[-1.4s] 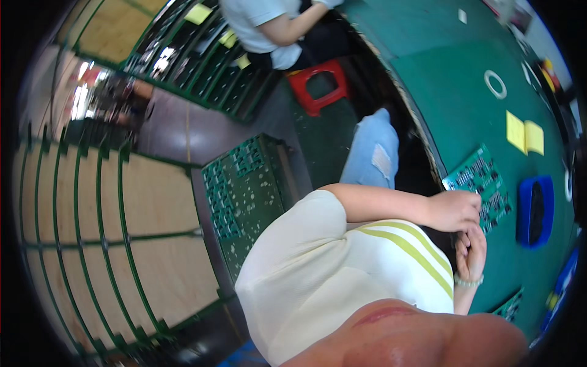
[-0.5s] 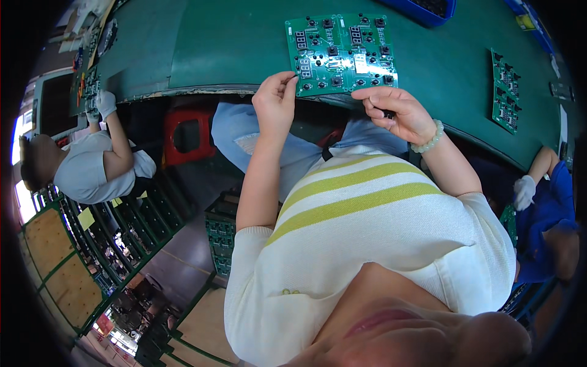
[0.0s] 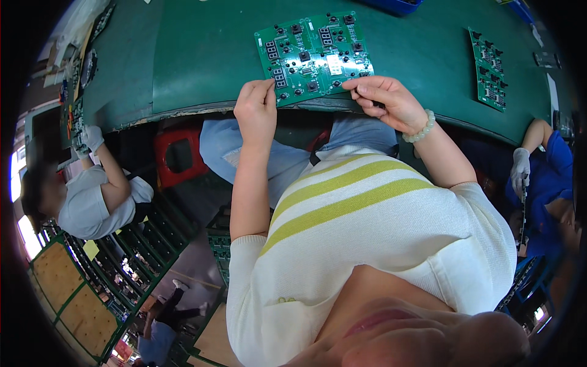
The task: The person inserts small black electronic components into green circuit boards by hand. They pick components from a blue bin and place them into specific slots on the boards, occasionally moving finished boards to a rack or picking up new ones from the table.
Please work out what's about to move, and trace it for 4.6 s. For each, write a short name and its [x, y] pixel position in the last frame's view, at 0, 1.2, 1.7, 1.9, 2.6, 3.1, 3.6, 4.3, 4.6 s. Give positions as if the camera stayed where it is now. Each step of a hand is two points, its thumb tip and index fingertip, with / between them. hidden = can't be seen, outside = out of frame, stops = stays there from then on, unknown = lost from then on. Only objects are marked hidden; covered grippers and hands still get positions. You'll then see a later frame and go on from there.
handful of small black components: [378, 104] hidden hidden hidden [354, 106] [373, 107] [376, 75] [365, 74] [361, 73]
left hand: [271, 86]/[271, 82] [271, 88]/[270, 83] [281, 85]/[279, 79] [289, 91]/[284, 83] [272, 104]/[270, 99] [277, 100]/[275, 96] [278, 103]/[276, 99] [280, 103]/[276, 99] [289, 97]/[283, 86]
right hand: [360, 88]/[345, 84] [330, 65]/[329, 61] [321, 57]/[322, 55] [311, 57]/[307, 54] [343, 94]/[328, 98] [356, 90]/[348, 91] [354, 75]/[353, 71] [348, 77]/[356, 78] [345, 71]/[340, 74]

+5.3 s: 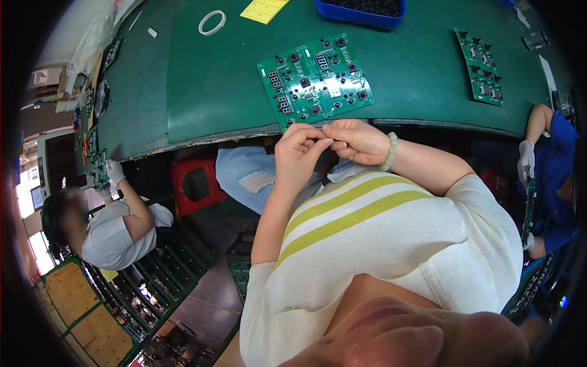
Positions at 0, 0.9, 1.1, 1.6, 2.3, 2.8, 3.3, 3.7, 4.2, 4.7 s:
handful of small black components: hidden [366, 127] [364, 134] [363, 130] [351, 141] [361, 115] hidden hidden hidden hidden
left hand: [327, 138]/[324, 131] [295, 119]/[300, 110] [294, 119]/[300, 109] [297, 115]/[298, 110] [338, 133]/[335, 130] [296, 116]/[293, 110] [298, 115]/[298, 107] [301, 113]/[302, 107] [303, 110]/[304, 105] [307, 114]/[308, 109]
right hand: [326, 126]/[325, 137] [353, 115]/[337, 117] [349, 120]/[337, 120] [348, 112]/[342, 127] [339, 120]/[342, 133] [345, 112]/[339, 115] [334, 112]/[337, 108] [334, 115]/[339, 111] [335, 115]/[335, 110] [336, 111]/[332, 110]

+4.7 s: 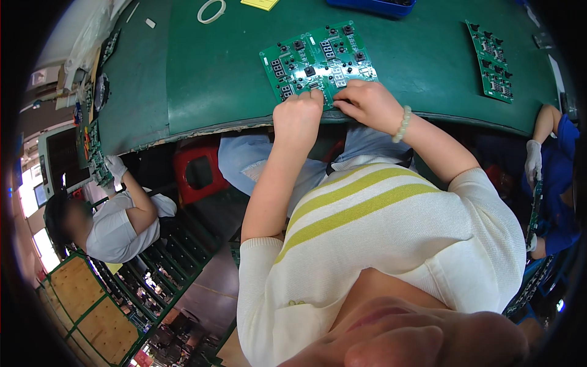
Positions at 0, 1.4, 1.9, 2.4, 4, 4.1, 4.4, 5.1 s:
green circuit board: [318, 70] [318, 70] [318, 70] [319, 70] [234, 65] stops
green circuit board: [491, 61] [491, 61] [491, 61] [488, 52] [418, 75] [415, 75] [378, 68] [325, 67]
handful of small black components: hidden [397, 106] [414, 98] hidden hidden hidden hidden hidden
left hand: [312, 104]/[312, 99] [331, 88]/[332, 82] [330, 84]/[330, 81] [323, 81]/[319, 76] [285, 98]/[249, 75] [312, 101]/[280, 72] [398, 136]/[394, 101] [337, 112]/[338, 92]
right hand: [341, 101]/[337, 101] [385, 83]/[374, 88] [405, 82]/[394, 76] [483, 59]/[496, 64] [434, 90]/[450, 60] [432, 89]/[449, 60] [394, 80]/[420, 60] outside

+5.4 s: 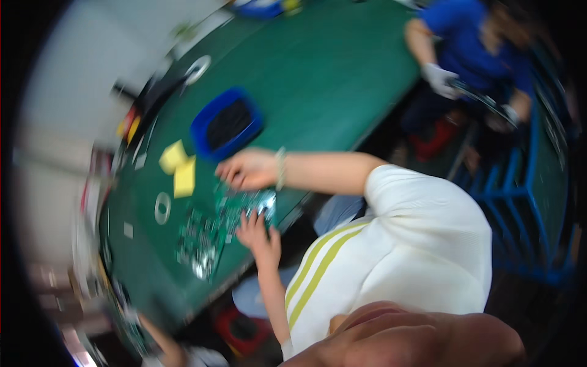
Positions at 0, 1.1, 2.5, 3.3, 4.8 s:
left hand: [270, 229]/[261, 214] [247, 211]/[245, 208] [218, 231]/[215, 229] [220, 227]/[217, 222] [262, 229]/[256, 226]
right hand: [225, 174]/[222, 170] [246, 202]/[246, 215] [243, 194]/[244, 199] [235, 219]/[238, 217] [253, 221]/[263, 229]

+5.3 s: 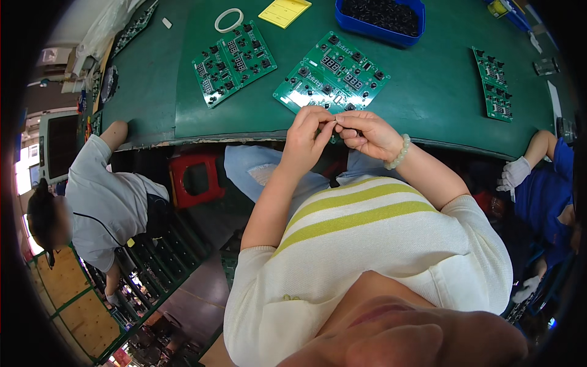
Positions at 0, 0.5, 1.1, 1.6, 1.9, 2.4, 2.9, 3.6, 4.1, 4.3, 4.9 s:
left hand: [331, 123]/[331, 118] [297, 95]/[297, 90] [304, 90]/[305, 88] [305, 88]/[303, 84] [310, 90]/[308, 84] [301, 87]/[301, 84] [311, 103]/[307, 96] [297, 114]/[296, 109] [302, 119]/[302, 113] [304, 117]/[304, 113] [307, 118]/[306, 113]
right hand: [341, 117]/[334, 122] [347, 97]/[338, 92] [350, 93]/[344, 89] [335, 98]/[334, 97] [333, 102]/[335, 100] [329, 101]/[334, 100] [342, 99]/[322, 96] [355, 112]/[341, 112] [356, 111]/[345, 111] [355, 112]/[345, 106] [347, 117]/[342, 113]

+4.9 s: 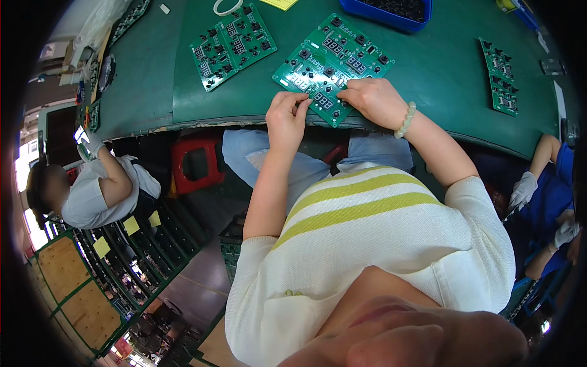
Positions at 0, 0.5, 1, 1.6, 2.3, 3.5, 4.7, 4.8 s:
handful of small black components: hidden hidden hidden hidden [371, 96] hidden [344, 128] [339, 125]
left hand: [308, 101]/[307, 97] [309, 102]/[306, 97] [334, 107]/[328, 97] [309, 111]/[311, 101] [314, 108]/[313, 103] [314, 108]/[313, 103] [335, 122]/[332, 118] [319, 112]/[317, 111]
right hand: [349, 101]/[344, 97] [350, 101]/[344, 97] [342, 102]/[328, 100] [350, 106]/[343, 110] [348, 101]/[347, 94] [346, 107]/[347, 106] [346, 112]/[327, 115] [344, 119]/[330, 117]

